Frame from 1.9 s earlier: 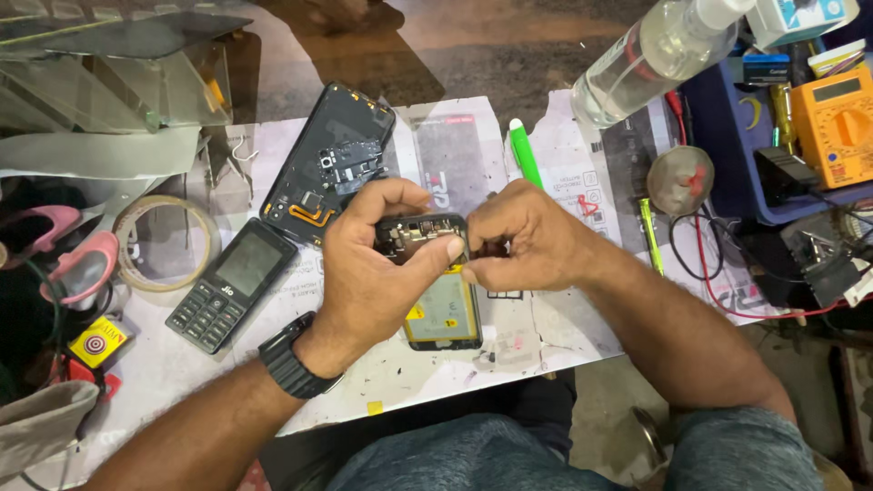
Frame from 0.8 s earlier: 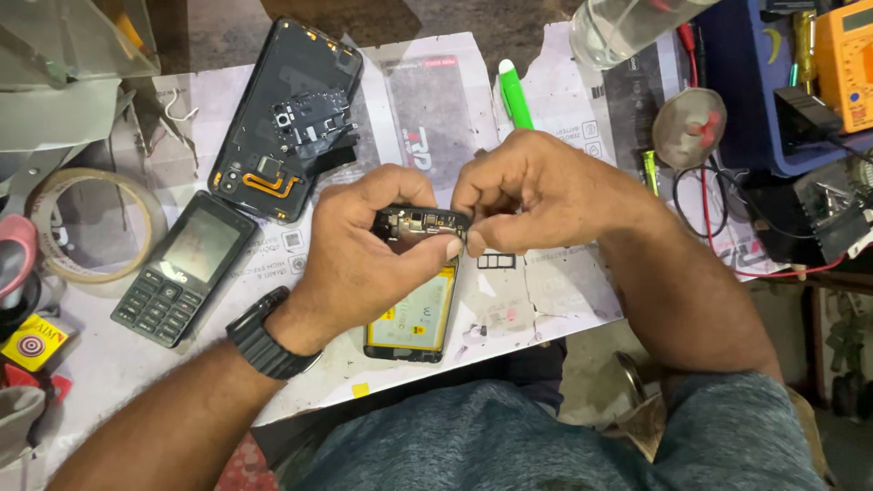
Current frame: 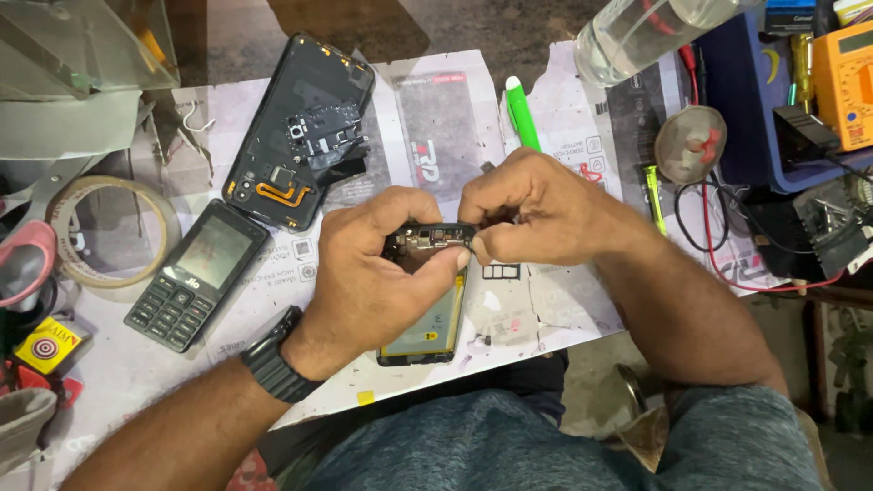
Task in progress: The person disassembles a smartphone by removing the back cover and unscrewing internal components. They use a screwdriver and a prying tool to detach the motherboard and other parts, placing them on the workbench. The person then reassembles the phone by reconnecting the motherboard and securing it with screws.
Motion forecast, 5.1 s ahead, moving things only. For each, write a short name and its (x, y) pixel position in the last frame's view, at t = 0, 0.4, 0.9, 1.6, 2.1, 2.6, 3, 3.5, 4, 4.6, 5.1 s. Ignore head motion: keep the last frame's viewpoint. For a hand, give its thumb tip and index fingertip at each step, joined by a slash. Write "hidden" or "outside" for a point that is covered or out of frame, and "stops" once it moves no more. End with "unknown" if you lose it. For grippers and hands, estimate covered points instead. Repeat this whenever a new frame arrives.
opened smartphone with yellow battery: (426, 293) (423, 291) (424, 292) (415, 285) (419, 287) (417, 292) (417, 290) (420, 287) (417, 280) (408, 280) (429, 282)
green utility knife: (522, 120) (522, 120) (522, 120) (522, 120) (529, 157) (548, 217) (598, 246) (631, 268) (535, 236) stops
lime-green precision screwdriver: (655, 202) (655, 202) (655, 202) (655, 202) (655, 202) (655, 202) (655, 202) (655, 202) (655, 202) (655, 202) (681, 202)
left hand: (459, 252)/(433, 234) (456, 242)/(431, 227) (457, 243)/(429, 227) (446, 229)/(429, 211) (453, 234)/(433, 222) (451, 240)/(431, 231) (452, 239)/(433, 224) (454, 237)/(432, 222) (452, 231)/(430, 216) (437, 228)/(419, 210) (455, 229)/(441, 211)
right hand: (483, 250)/(483, 251) (481, 238)/(477, 243) (480, 242)/(474, 245) (650, 168)/(681, 137) (543, 201)/(542, 151) (572, 195)/(565, 172) (560, 212)/(557, 192) (540, 217)/(533, 201) (547, 185)/(544, 162) (684, 179)/(705, 155) (661, 231)/(680, 189)

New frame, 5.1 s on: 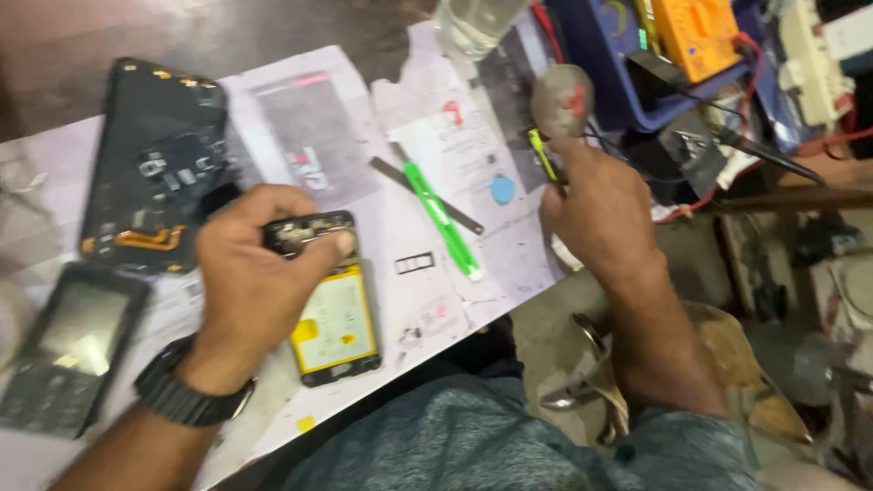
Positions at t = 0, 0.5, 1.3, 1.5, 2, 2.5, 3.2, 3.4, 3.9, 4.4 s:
opened smartphone with yellow battery: (327, 297) (318, 304) (302, 274) (302, 277) (304, 282) stops
lime-green precision screwdriver: (546, 161) (434, 137) (369, 124) (370, 128) (369, 134) (365, 131) (361, 130) stops
left hand: (341, 238)/(321, 224) (340, 244)/(311, 238) (330, 228)/(302, 218) (331, 230)/(303, 218) stops
right hand: (548, 190)/(553, 148) (424, 171)/(413, 157) (369, 173)/(361, 141) (366, 178)/(362, 147) (366, 183)/(357, 148) (360, 175)/(352, 149) (358, 167)/(350, 151) (358, 166)/(350, 150) (357, 165)/(349, 148) (358, 158)/(353, 139)

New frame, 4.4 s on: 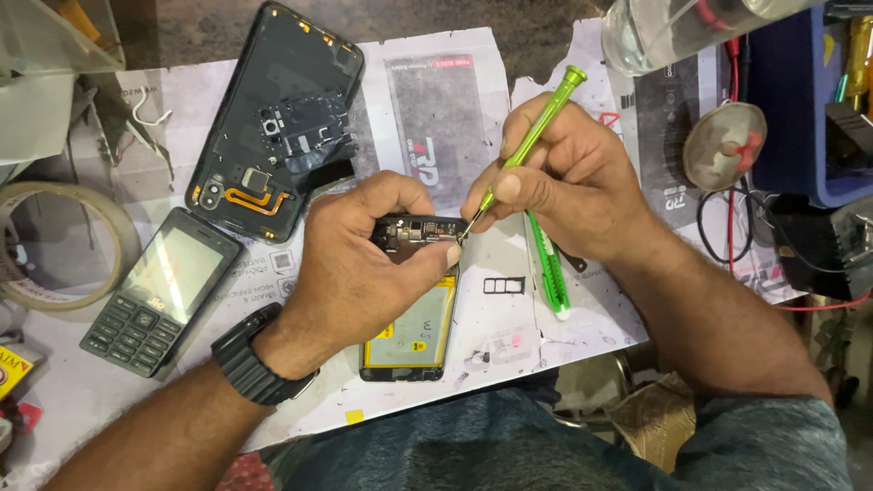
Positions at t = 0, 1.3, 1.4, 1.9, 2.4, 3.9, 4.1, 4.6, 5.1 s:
opened smartphone with yellow battery: (411, 299) (409, 297) (409, 297) (409, 298) (410, 300) (414, 298) (390, 306) (418, 334) (410, 326)
lime-green precision screwdriver: (527, 147) (531, 154) (532, 154) (555, 152) (607, 194) (810, 191) outside (717, 283) (719, 488)
left hand: (449, 250)/(426, 234) (443, 242)/(423, 231) (441, 241)/(422, 230) (439, 241)/(422, 229) (448, 245)/(424, 228) (460, 234)/(427, 220) (432, 234)/(403, 223) (412, 245)/(435, 239) (415, 252)/(424, 223)
right hand: (510, 178)/(508, 153) (507, 187)/(507, 161) (506, 189)/(506, 163) (524, 180)/(530, 156) (523, 211)/(535, 175) (646, 149)/(679, 103) (706, 247)/(739, 228) (680, 241)/(707, 226) (464, 292)/(463, 234)

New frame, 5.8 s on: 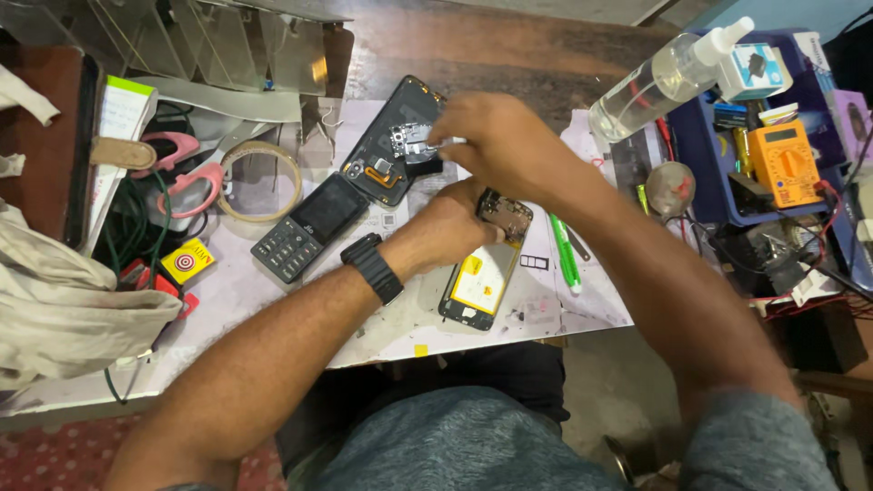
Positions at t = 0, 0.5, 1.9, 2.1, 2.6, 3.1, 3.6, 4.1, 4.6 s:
black motherboard cover plate: (415, 142) (405, 145) (519, 238) (521, 236) (516, 261) (504, 240) (503, 227) stops
left hand: (499, 235)/(501, 199) (493, 243)/(500, 211) (483, 206)/(479, 216) (483, 207)/(481, 217) (479, 205)/(473, 215) (479, 192)/(481, 218) (486, 218)/(490, 223) (489, 232)/(495, 227) (487, 232)/(497, 224)
right hand: (449, 155)/(440, 138) (418, 164)/(405, 124) (545, 243)/(541, 214) (550, 239)/(542, 201) (556, 254)/(544, 251) (516, 234)/(515, 202) (508, 224)/(510, 202) (507, 223)/(508, 200) (522, 230)/(516, 204)

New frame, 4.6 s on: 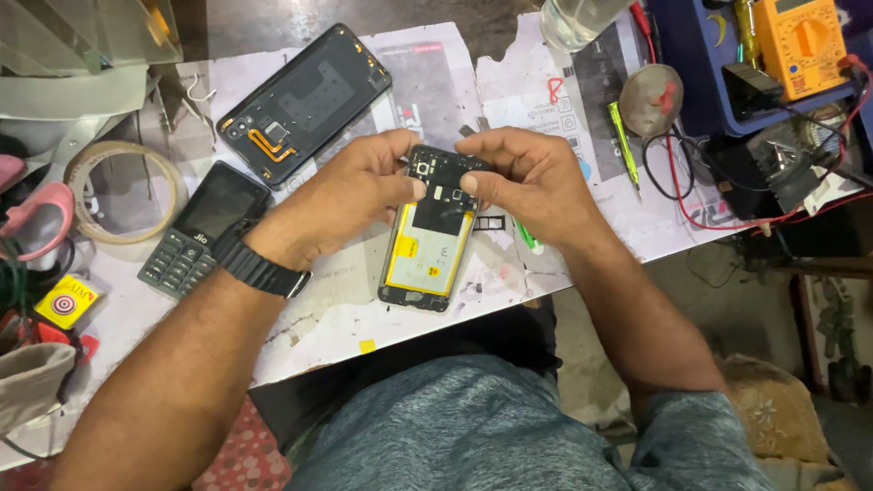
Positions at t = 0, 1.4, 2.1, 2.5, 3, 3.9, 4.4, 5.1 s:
green utility knife: (525, 235) (525, 235) (525, 235) (510, 179) (581, 129) (571, 131) stops
flat dark metal strip: (468, 131) (468, 131) (468, 131) (468, 131) (468, 131) (542, 142) (540, 124) (540, 124)
small black SIM tray: (491, 222) (491, 222) (491, 222) (491, 222) (491, 222) (531, 193) hidden hidden
left hand: (423, 192)/(436, 180) (428, 186)/(436, 185) (431, 189)/(435, 188) (430, 189)/(438, 185) (433, 181)/(441, 177) (429, 188)/(436, 186) (433, 190)/(426, 193) (440, 187)/(437, 186)
right hand: (468, 184)/(460, 150) (463, 211)/(453, 157) (502, 189)/(497, 143) (512, 213)/(518, 172) (566, 161)/(579, 139) (537, 192)/(540, 180) (451, 205)/(443, 176) (470, 199)/(466, 180)

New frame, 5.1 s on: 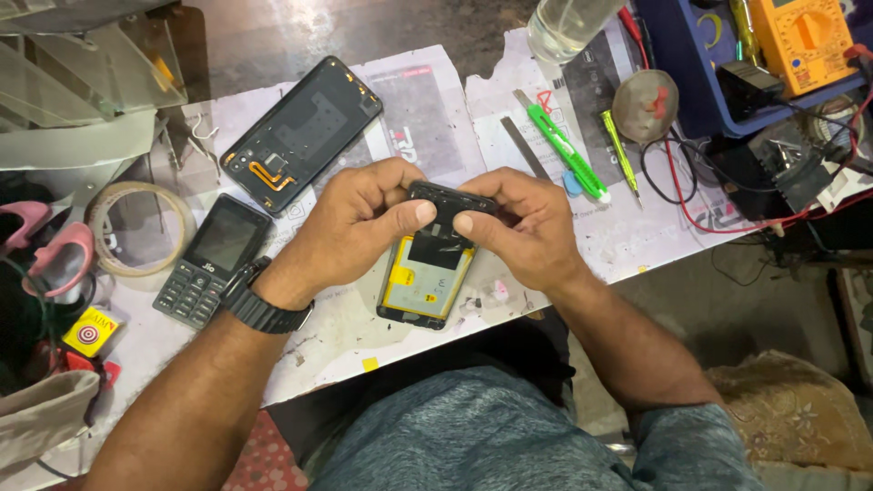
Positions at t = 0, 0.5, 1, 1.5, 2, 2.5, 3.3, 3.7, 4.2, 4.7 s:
opened smartphone with yellow battery: (434, 256) (437, 258) (435, 261) (426, 261) (421, 260) (429, 257) (420, 253) (417, 256) (416, 262) (413, 263)
black motherboard cover plate: (447, 215) (452, 225) (449, 228) (444, 225) (439, 221) (441, 214) (437, 208) (430, 214) stops
left hand: (430, 212)/(429, 210) (432, 221)/(429, 218) (428, 214)/(429, 222) (432, 212)/(425, 215) (435, 211)/(425, 210) (430, 221)/(431, 207) (427, 195)/(422, 199) (417, 197)/(416, 203) (414, 189)/(417, 201) (412, 189)/(414, 203)
right hand: (462, 221)/(458, 202) (466, 236)/(468, 216) (465, 238)/(467, 220) (456, 233)/(458, 215) (448, 219)/(456, 213) (452, 209)/(458, 205) (451, 213)/(448, 201) (439, 196)/(443, 204) (463, 208)/(446, 204) (458, 207)/(446, 206)

